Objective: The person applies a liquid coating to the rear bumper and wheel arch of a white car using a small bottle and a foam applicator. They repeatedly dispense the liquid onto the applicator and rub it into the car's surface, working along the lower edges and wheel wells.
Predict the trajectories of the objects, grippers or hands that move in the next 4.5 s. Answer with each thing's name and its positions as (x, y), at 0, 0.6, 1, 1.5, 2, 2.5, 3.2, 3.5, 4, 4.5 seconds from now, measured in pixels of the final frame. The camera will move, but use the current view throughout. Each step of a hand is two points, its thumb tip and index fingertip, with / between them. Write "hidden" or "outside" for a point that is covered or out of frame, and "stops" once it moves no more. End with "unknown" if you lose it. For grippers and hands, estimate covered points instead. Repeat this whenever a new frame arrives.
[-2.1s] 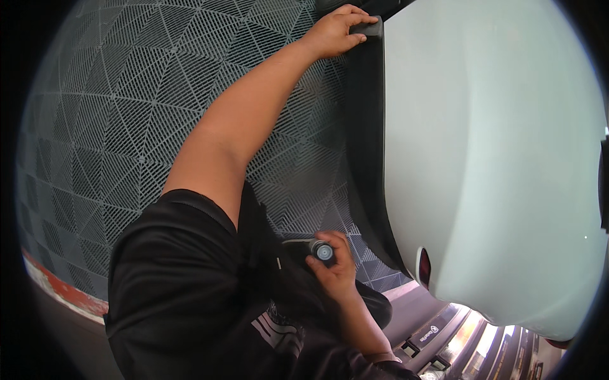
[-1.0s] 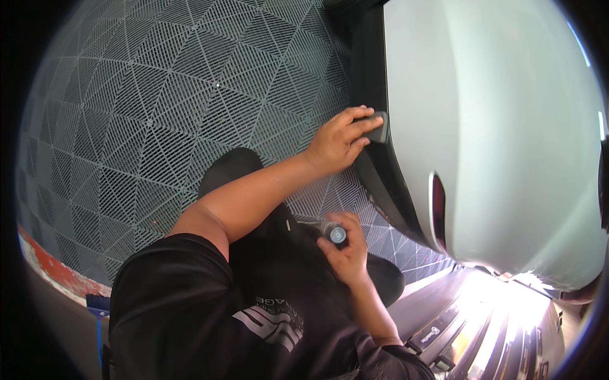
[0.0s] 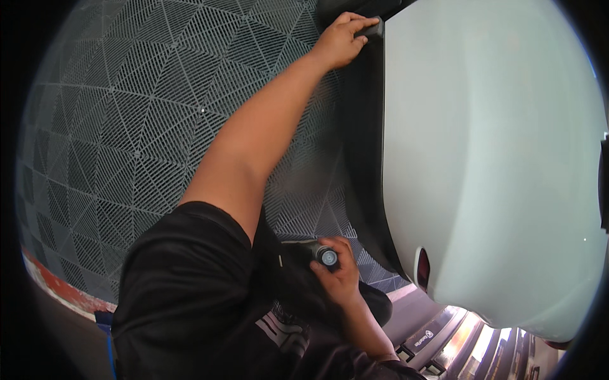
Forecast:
gray foam applicator block: (372, 28) (356, 149) (376, 239) (358, 159) (361, 39) (357, 45) (351, 135) (355, 45) (360, 144) (363, 84)
small coating bottle: (326, 256) (321, 263) (320, 276) (330, 283) (338, 262) (328, 264) (319, 267) (332, 271) (324, 250) (332, 267)
left hand: (365, 40)/(377, 22) (350, 166)/(359, 142) (361, 245)/(375, 249) (351, 174)/(357, 154) (356, 52)/(360, 32) (354, 58)/(358, 41) (345, 150)/(349, 131) (350, 59)/(354, 42) (348, 153)/(356, 141) (354, 99)/(363, 77)
right hand: (312, 264)/(323, 241) (308, 271)/(317, 248) (308, 284)/(318, 263) (316, 287)/(325, 268) (321, 269)/(331, 246) (312, 271)/(323, 247) (305, 273)/(313, 249) (316, 277)/(327, 253) (309, 258)/(316, 231) (316, 271)/(326, 245)

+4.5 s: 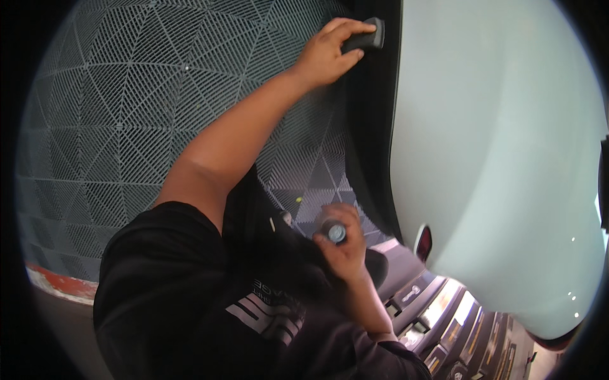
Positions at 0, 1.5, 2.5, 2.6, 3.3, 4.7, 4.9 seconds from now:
gray foam applicator block: (369, 36) (349, 167) (352, 186) (355, 192) (389, 224) (375, 269) (367, 258)
small coating bottle: (334, 231) (360, 271) (359, 269) (360, 269) (369, 270) (361, 278) (372, 289)
left hand: (359, 52)/(370, 29) (348, 179)/(347, 156) (335, 186)/(362, 187) (338, 191)/(366, 194) (374, 227)/(390, 227) (355, 287)/(372, 275) (364, 296)/(380, 282)
right hand: (317, 234)/(328, 208) (347, 273)/(365, 266) (347, 271)/(365, 266) (348, 271)/(366, 266) (356, 271)/(374, 263) (348, 285)/(363, 266) (349, 270)/(366, 257)

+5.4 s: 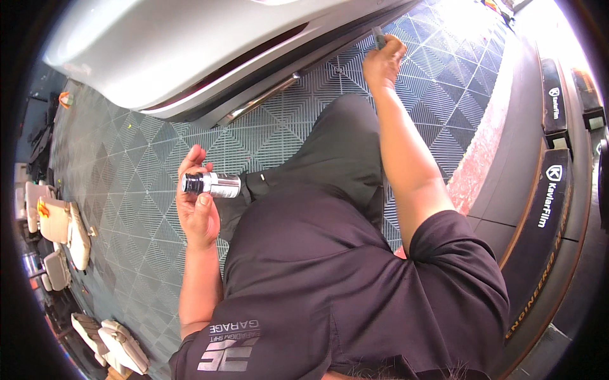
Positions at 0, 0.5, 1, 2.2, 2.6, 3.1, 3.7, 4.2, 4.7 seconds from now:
gray foam applicator block: (380, 39) (322, 66) (247, 157) (268, 148) (394, 52) (385, 32) (284, 170) (492, 236) (363, 161)
small coating bottle: (213, 184) (203, 193) (205, 183) (251, 171) (237, 186) (232, 174) (262, 259) hidden hidden
left hand: (206, 195)/(205, 168) (199, 203)/(193, 179) (200, 193)/(195, 167) (258, 184)/(237, 155) (245, 201)/(227, 173) (237, 184)/(224, 161) (299, 359)/(246, 158) unknown
right hand: (373, 52)/(384, 38) (310, 82)/(327, 60) (253, 172)/(245, 145) (279, 140)/(269, 140) (396, 49)/(401, 44) (380, 34)/(390, 30) (277, 178)/(285, 158) (491, 211)/(488, 225) (345, 164)/(344, 151)

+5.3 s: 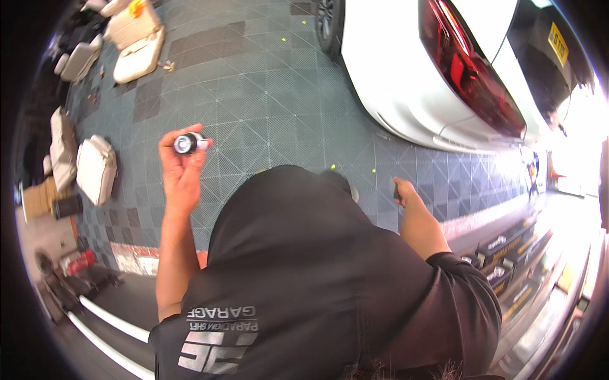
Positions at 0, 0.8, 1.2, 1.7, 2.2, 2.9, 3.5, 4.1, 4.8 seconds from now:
gray foam applicator block: (396, 191) (301, 91) (294, 81) (297, 105) (355, 119) (349, 81) (329, 55) (339, 49) (329, 66)
small coating bottle: (191, 143) outside (247, 4) (277, 42) (291, 65) (281, 67) (289, 63) (292, 56) (288, 51)
left hand: (200, 152)/(184, 132) (201, 9)/outside (239, 11)/outside (271, 44)/(283, 42) (287, 68)/(295, 64) (278, 71)/(286, 68) (285, 66)/(294, 61) (288, 59)/(297, 53) (284, 55)/(292, 50)
right hand: (389, 177)/(388, 181) (295, 87)/(300, 91) (288, 78)/(296, 81) (299, 100)/(304, 108) (353, 114)/(358, 124) (346, 76)/(351, 79) (327, 54)/(332, 54) (335, 49)/(339, 48) (326, 61)/(333, 69)

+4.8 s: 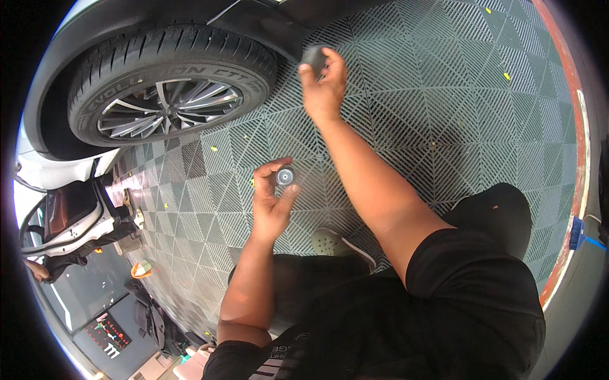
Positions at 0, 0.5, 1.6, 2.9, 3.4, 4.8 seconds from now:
gray foam applicator block: (315, 58) (291, 35) (318, 53) (301, 57) (308, 51) (249, 23)
small coating bottle: (285, 177) (288, 172) (284, 169) (269, 166) (266, 165) (210, 131)
left hand: (297, 185)/(280, 166) (300, 179)/(283, 159) (297, 177)/(279, 156) (283, 173)/(263, 153) (280, 174)/(261, 153) (225, 135)/(199, 119)
right hand: (301, 67)/(324, 49) (286, 49)/(281, 33) (305, 62)/(326, 46) (298, 59)/(303, 52) (300, 45)/(308, 41) (262, 36)/(241, 26)

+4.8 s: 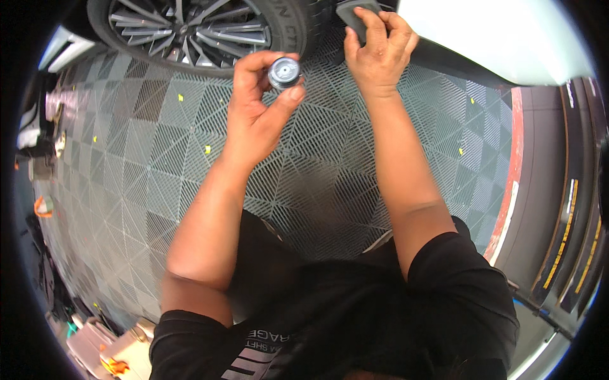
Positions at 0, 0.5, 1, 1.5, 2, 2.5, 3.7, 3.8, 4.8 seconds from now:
gray foam applicator block: (358, 17) (363, 19) (361, 89) (341, 62) (330, 65) (333, 70) (388, 23) (397, 31) (420, 143)
small coating bottle: (284, 74) (289, 66) (272, 69) (280, 68) (277, 67) (271, 64) (327, 55) (328, 57) (347, 118)
left hand: (298, 88)/(280, 56) (307, 86)/(289, 52) (282, 91)/(261, 61) (289, 82)/(272, 53) (287, 84)/(270, 54) (282, 78)/(266, 52) (342, 72)/(324, 44) (343, 73)/(325, 45) (352, 135)/(345, 112)
right hand: (352, 32)/(356, 16) (361, 37)/(356, 22) (353, 96)/(365, 85) (332, 74)/(344, 63) (324, 79)/(333, 66) (344, 71)/(338, 65) (389, 36)/(394, 13) (394, 46)/(400, 24) (433, 145)/(420, 131)

